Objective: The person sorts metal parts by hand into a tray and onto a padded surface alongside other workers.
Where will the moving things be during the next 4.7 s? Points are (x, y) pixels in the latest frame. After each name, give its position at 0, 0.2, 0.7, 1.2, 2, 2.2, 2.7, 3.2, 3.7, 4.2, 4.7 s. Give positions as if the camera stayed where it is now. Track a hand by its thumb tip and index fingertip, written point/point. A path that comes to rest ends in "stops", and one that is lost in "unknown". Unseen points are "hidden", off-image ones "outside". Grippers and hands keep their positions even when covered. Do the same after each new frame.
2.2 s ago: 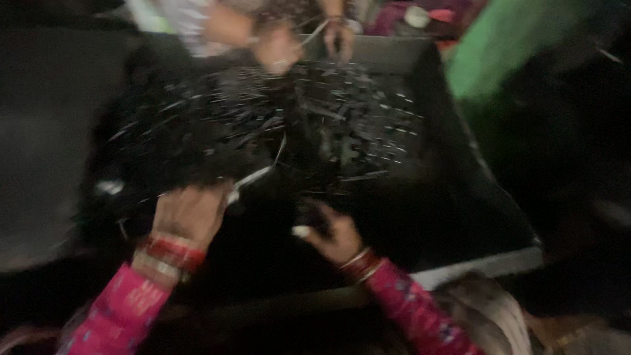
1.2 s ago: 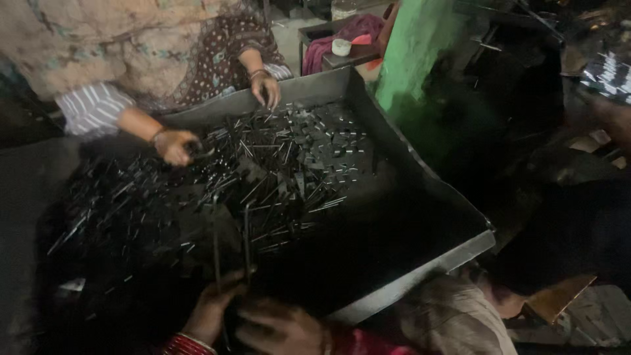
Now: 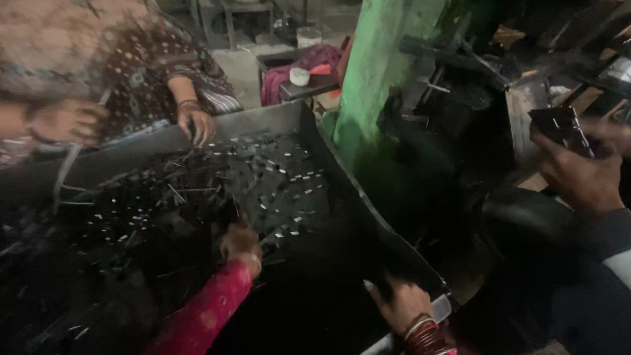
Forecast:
metal tongs: (231, 213) (216, 267) (207, 325) (243, 341) outside (22, 334) outside outside outside outside outside
left hand: (250, 250)/(242, 225) (235, 291)/(226, 280) outside/(198, 324) outside/(271, 326) (68, 313)/(66, 326) (113, 317)/(106, 313) outside outside outside outside outside
right hand: (370, 288)/(385, 278) (367, 283)/(383, 274) (369, 283)/(382, 274) (374, 273)/(393, 267) (372, 277)/(389, 262) (355, 272)/(364, 247) (371, 271)/(391, 255) (378, 270)/(406, 270) (363, 267)/(389, 264) (357, 265)/(382, 258) (369, 269)/(392, 261)

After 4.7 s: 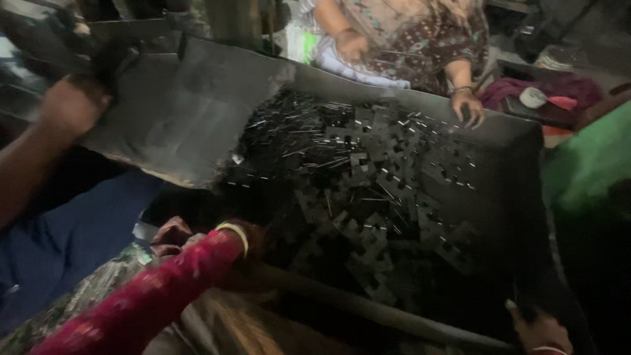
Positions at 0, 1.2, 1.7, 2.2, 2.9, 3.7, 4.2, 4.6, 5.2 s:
metal tongs: (276, 221) (258, 171) (242, 171) stops
notched metal hinge leaf: hidden (397, 231) (415, 238) (316, 196) (335, 218) (180, 137) hidden hidden hidden
notched metal hinge leaf: hidden hidden hidden hidden (353, 229) (195, 124) (195, 124) hidden hidden
notched metal hinge leaf: hidden hidden hidden hidden hidden (383, 223) (313, 196) (301, 187) (326, 220)
notched metal hinge leaf: hidden hidden hidden hidden hidden hidden (374, 248) (419, 246) (361, 234)
left hand: (253, 246)/(248, 243) (264, 207)/(256, 190) (315, 236)/(319, 231) (313, 187)/(319, 187) (323, 227)/(320, 213) (319, 216)/(329, 196) (327, 197)/(333, 187) (322, 197)/(320, 192) (352, 242)/(351, 212)
right hand: (505, 298)/(530, 311) (380, 240)/(403, 234) (430, 234)/(428, 229) (338, 213)/(343, 205) (366, 227)/(358, 230) (387, 225)/(391, 220) (374, 257)/(371, 250) (425, 236)/(423, 235) (376, 220)/(364, 236)

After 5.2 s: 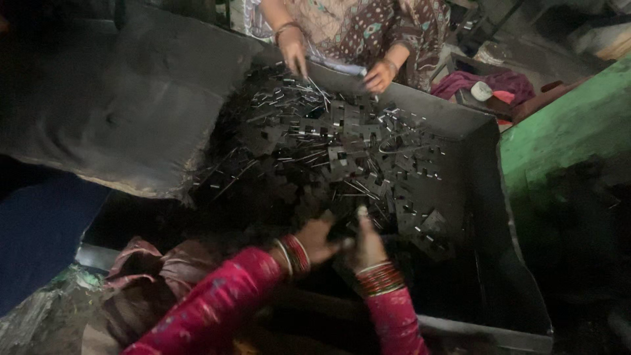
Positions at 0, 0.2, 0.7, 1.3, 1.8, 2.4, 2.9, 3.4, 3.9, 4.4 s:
notched metal hinge leaf: (333, 225) (301, 179) (154, 110) (154, 110) hidden hidden hidden hidden hidden hidden
notched metal hinge leaf: (349, 229) (313, 177) (139, 129) hidden hidden hidden hidden hidden hidden hidden
notched metal hinge leaf: hidden hidden (361, 221) (427, 207) (322, 191) (333, 221) (168, 110) (162, 110) stops
notched metal hinge leaf: hidden hidden hidden hidden (346, 217) (345, 229) (251, 184) (133, 128) stops
notched metal hinge leaf: hidden hidden hidden hidden hidden hidden hidden (386, 229) (297, 187) (294, 168)
left hand: (347, 240)/(344, 209) (297, 185)/(296, 180) (229, 138)/(213, 114) (289, 227)/(289, 222) (306, 177)/(313, 174) (328, 240)/(334, 212) (166, 115)/(154, 94) (293, 223)/(291, 220) (300, 166)/(297, 167) (289, 161)/(284, 156)
right hand: (363, 214)/(349, 230) (341, 228)/(344, 219) (353, 238)/(350, 229) (423, 218)/(436, 210) (338, 231)/(337, 218) (352, 219)/(340, 223) (328, 226)/(340, 214) (396, 215)/(389, 207) (308, 224)/(313, 215) (378, 209)/(367, 206)

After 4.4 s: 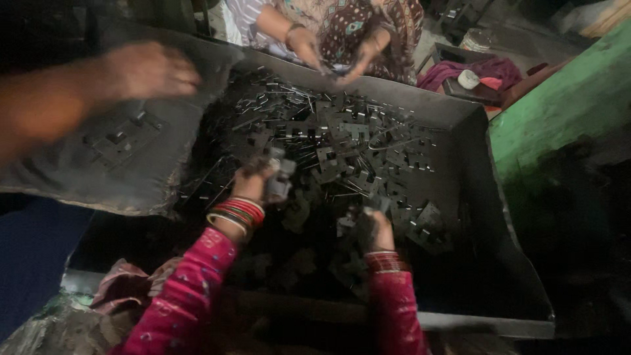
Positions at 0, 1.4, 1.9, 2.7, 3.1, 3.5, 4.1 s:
notched metal hinge leaf: (278, 176) (84, 149) (84, 149) (84, 149) hidden hidden hidden
notched metal hinge leaf: hidden (393, 220) (370, 223) (336, 226) (233, 134) (192, 139) (135, 146)
left hand: (276, 168)/(271, 163) (299, 222)/(299, 211) (295, 233)/(293, 218) (332, 245)/(331, 223) (228, 153)/(231, 135) (179, 136)/(166, 119) (309, 260)/(309, 248)
right hand: (369, 208)/(358, 207) (403, 219)/(399, 210) (340, 229)/(345, 223) (358, 228)/(348, 235) (355, 266)/(345, 246) (348, 264)/(346, 245) (384, 231)/(388, 226)

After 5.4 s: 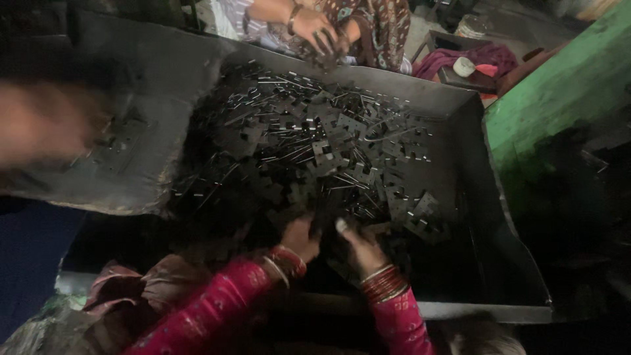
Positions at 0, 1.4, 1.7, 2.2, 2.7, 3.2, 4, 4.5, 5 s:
notched metal hinge leaf: (327, 225) (125, 130) (125, 130) (125, 130) (125, 130) hidden hidden hidden hidden
notched metal hinge leaf: hidden (403, 232) (295, 206) (293, 166) (317, 224) (240, 148) (128, 129) hidden hidden
notched metal hinge leaf: hidden hidden hidden (408, 226) (337, 244) (261, 212) (103, 145) hidden hidden
notched metal hinge leaf: hidden hidden hidden hidden hidden hidden (434, 237) (302, 207) (296, 182)
notched metal hinge leaf: hidden hidden hidden hidden hidden hidden hidden (364, 216) (383, 248)
left hand: (326, 231)/(325, 222) (288, 219)/(291, 213) (289, 215)/(289, 209) (284, 178)/(279, 151) (319, 233)/(318, 220) (252, 173)/(250, 173) (273, 244)/(271, 240) (295, 201)/(297, 193) (293, 191)/(288, 171)
right hand: (346, 222)/(340, 219) (408, 231)/(402, 217) (348, 243)/(354, 239) (411, 218)/(404, 214) (343, 233)/(338, 227) (347, 239)/(352, 239) (444, 230)/(436, 219) (352, 226)/(361, 222) (390, 223)/(380, 217)

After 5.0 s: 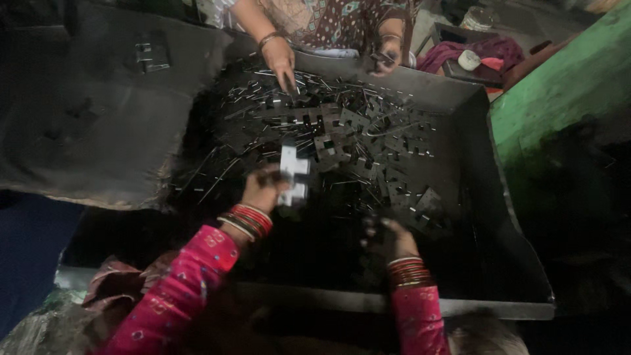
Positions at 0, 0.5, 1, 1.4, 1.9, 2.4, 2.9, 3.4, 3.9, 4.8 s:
notched metal hinge leaf: (293, 176) (316, 202) (107, 115) (129, 126) hidden hidden hidden hidden hidden hidden
notched metal hinge leaf: (380, 242) (350, 217) (233, 185) (103, 149) hidden hidden hidden hidden hidden hidden
notched metal hinge leaf: hidden hidden hidden (349, 228) (295, 199) (296, 172) (328, 224) (229, 137) (123, 118) (123, 118)
notched metal hinge leaf: hidden hidden hidden hidden (374, 206) (396, 202) (342, 234) (238, 195) (99, 142) (99, 142)
left hand: (290, 184)/(285, 165) (307, 218)/(308, 209) (121, 118)/(118, 114) (295, 213)/(292, 213) (294, 214)/(289, 208) (281, 170)/(281, 151) (327, 242)/(324, 223) (237, 156)/(237, 139) (235, 155)/(232, 157) (245, 203)/(243, 202)
right hand: (387, 217)/(377, 211) (348, 225)/(358, 219) (347, 236)/(350, 223) (359, 233)/(360, 224) (363, 213)/(365, 210) (377, 206)/(377, 203) (350, 222)/(345, 221) (349, 256)/(350, 246) (345, 254)/(345, 245) (280, 238)/(287, 224)

